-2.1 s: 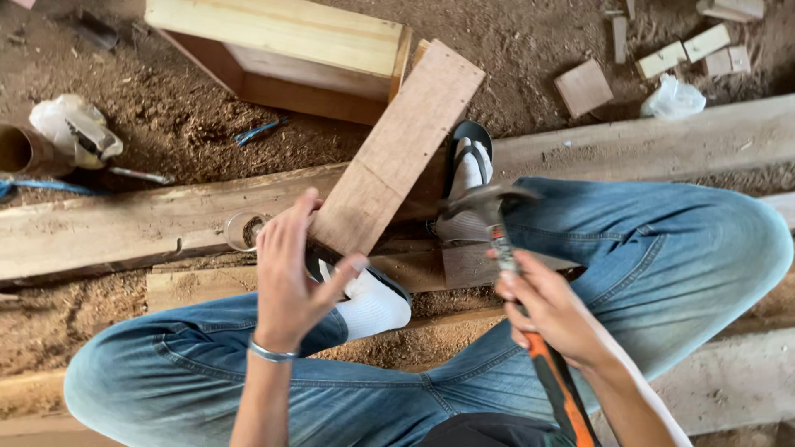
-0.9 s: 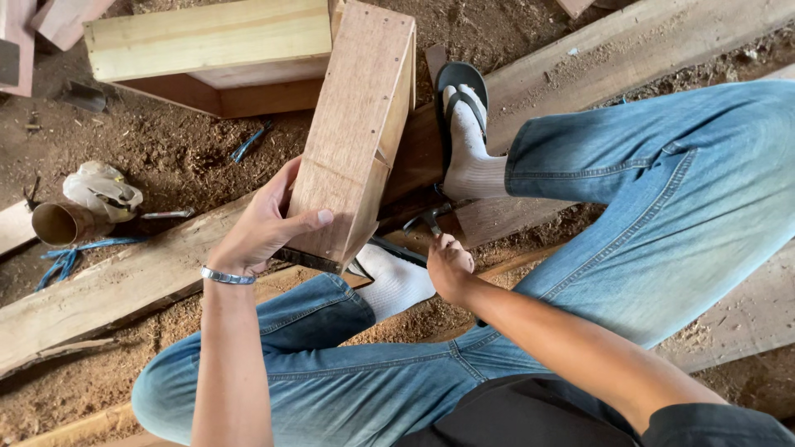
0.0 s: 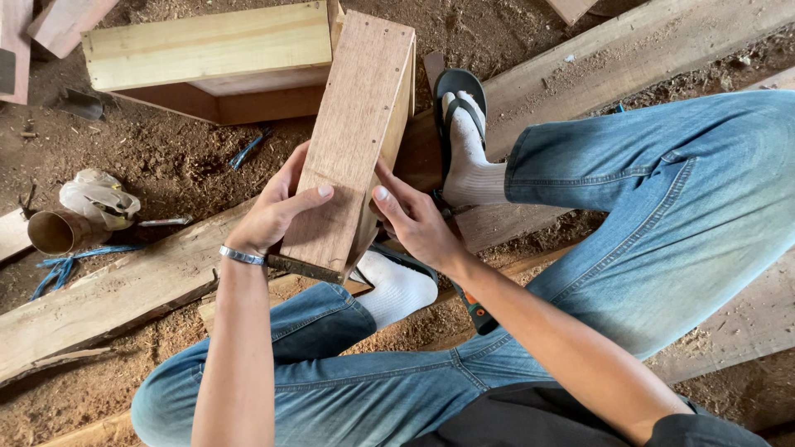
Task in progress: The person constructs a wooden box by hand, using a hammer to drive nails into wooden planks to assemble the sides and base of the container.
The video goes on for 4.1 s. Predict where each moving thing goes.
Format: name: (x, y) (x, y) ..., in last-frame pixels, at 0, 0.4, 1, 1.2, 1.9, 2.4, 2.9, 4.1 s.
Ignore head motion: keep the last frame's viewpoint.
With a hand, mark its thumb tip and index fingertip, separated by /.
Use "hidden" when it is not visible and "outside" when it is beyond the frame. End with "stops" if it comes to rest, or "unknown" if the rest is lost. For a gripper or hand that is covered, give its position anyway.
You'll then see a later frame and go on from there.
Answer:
left hand: (329, 195)/(323, 141) (334, 195)/(328, 143) (330, 191)/(324, 141) (331, 189)/(327, 140) (332, 187)/(327, 138) (329, 202)/(313, 164) (375, 260)/(302, 218) (379, 272)/(306, 224)
right hand: (375, 194)/(375, 163) (377, 189)/(380, 163) (371, 185)/(370, 163) (373, 185)/(368, 165) (369, 196)/(374, 162) (374, 192)/(376, 159) (374, 189)/(375, 161) (385, 211)/(403, 153)

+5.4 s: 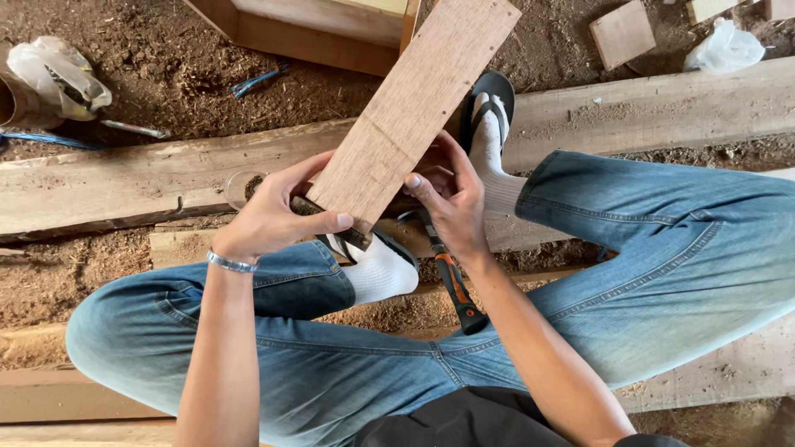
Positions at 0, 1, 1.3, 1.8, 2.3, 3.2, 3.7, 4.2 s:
right hand: (407, 181)/(427, 130) (411, 179)/(431, 133) (411, 182)/(431, 134) (410, 183)/(432, 135) (411, 183)/(434, 135) (404, 194)/(435, 134) (403, 195)/(434, 135) (431, 233)/(447, 253)

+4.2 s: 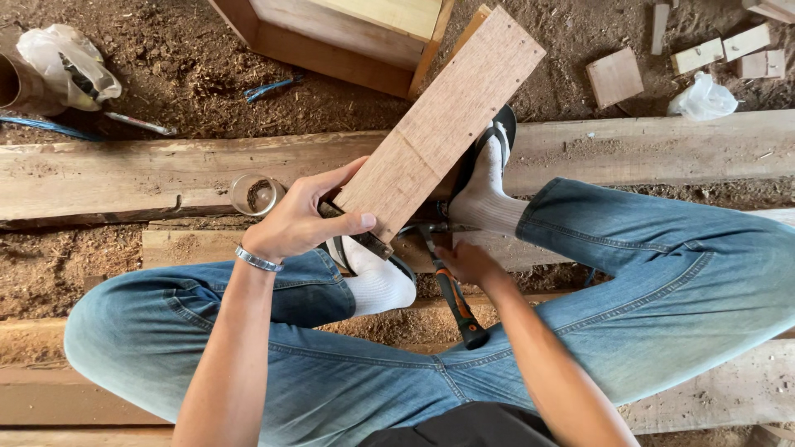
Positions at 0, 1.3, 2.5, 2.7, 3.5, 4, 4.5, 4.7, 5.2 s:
claw hammer with orange and black handle: (445, 277) (445, 277) (445, 277) (441, 280) (516, 301) (522, 287) (500, 286) (499, 287) (534, 284)
partly built reddish wooden box: (435, 128) (422, 136) (424, 132) (422, 136) stops
left hand: (371, 225)/(372, 160) (363, 229)/(365, 161) (364, 226)/(369, 158) (363, 227)/(370, 162) (366, 234)/(371, 164) (364, 231)/(363, 164) (369, 226)/(353, 183) (384, 241)/(375, 233) (385, 235)/(375, 236)
right hand: (431, 247)/(443, 267) (416, 241)/(414, 249) (387, 321)/(412, 320) (434, 246)/(453, 259) (509, 332)/(494, 317) (504, 283)/(508, 310) (477, 284)/(489, 302) (476, 284)/(489, 303) (511, 293)/(519, 292)

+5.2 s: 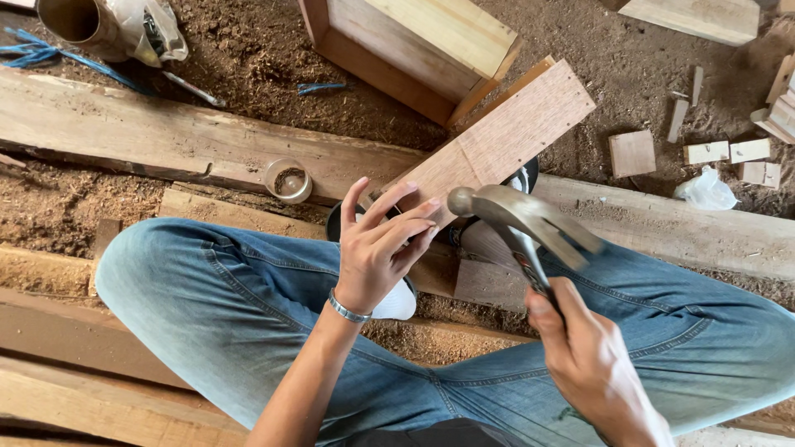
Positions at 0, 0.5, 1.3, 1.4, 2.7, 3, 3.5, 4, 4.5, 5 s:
claw hammer with orange and black handle: (550, 304) (555, 320) (523, 308) (525, 309) (564, 304) (584, 307) (583, 314) (574, 307) (489, 319) (464, 291)
partly built reddish wooden box: (487, 151) (486, 157) (481, 156) (482, 156) (492, 157) (494, 152) (491, 149) (497, 149) (470, 148) (495, 149)
left hand: (432, 228)/(426, 226) (432, 229)/(426, 226) (434, 231)/(427, 233) (434, 231)/(431, 228) (449, 246)/(372, 165) (426, 260)/(404, 124) (431, 208)/(439, 153) (438, 200)/(439, 173) (444, 191)/(441, 148) (436, 180)/(429, 145)
right hand: (536, 303)/(539, 306) (531, 317)/(531, 307) (516, 311)/(521, 311) (519, 310)/(525, 314) (552, 297)/(545, 304) (573, 294)/(555, 305) (572, 304)/(553, 315) (561, 297)/(544, 307) (470, 297)/(472, 302) (451, 294)/(455, 299)

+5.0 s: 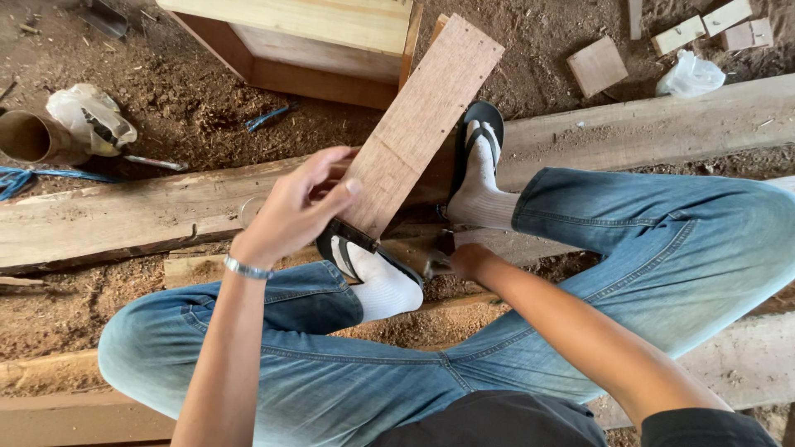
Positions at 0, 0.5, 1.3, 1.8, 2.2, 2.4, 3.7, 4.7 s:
left hand: (360, 182)/(353, 148) (403, 157)/(389, 111) (411, 146)/(389, 107) (388, 257)/(356, 191) (385, 250)/(369, 207) (385, 251)/(368, 209) (390, 236)/(371, 198) (391, 249)/(368, 211)
right hand: (459, 271)/(465, 273) (432, 193)/(427, 189) (428, 162)/(427, 153) (425, 163)/(429, 158) (449, 161)/(439, 180) (437, 164)/(437, 161) (438, 162)/(439, 160) (440, 163)/(440, 168)

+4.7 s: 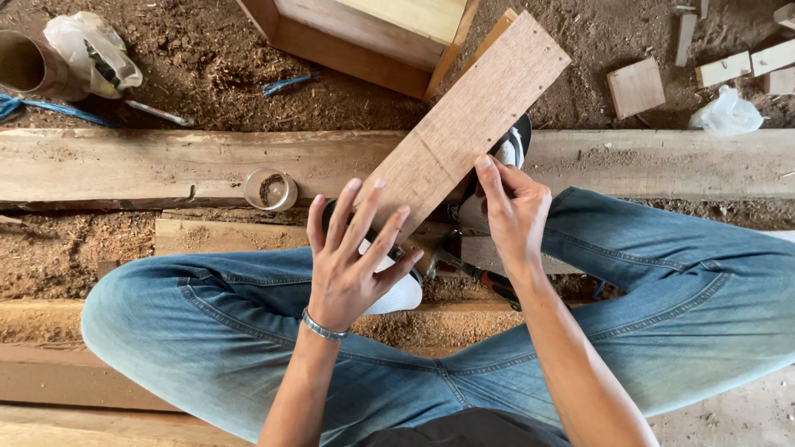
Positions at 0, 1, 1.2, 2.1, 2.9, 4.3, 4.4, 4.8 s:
left hand: (419, 251)/(404, 209) (415, 234)/(394, 221) (414, 234)/(400, 223) (416, 232)/(400, 225) (410, 227)/(394, 226) stops

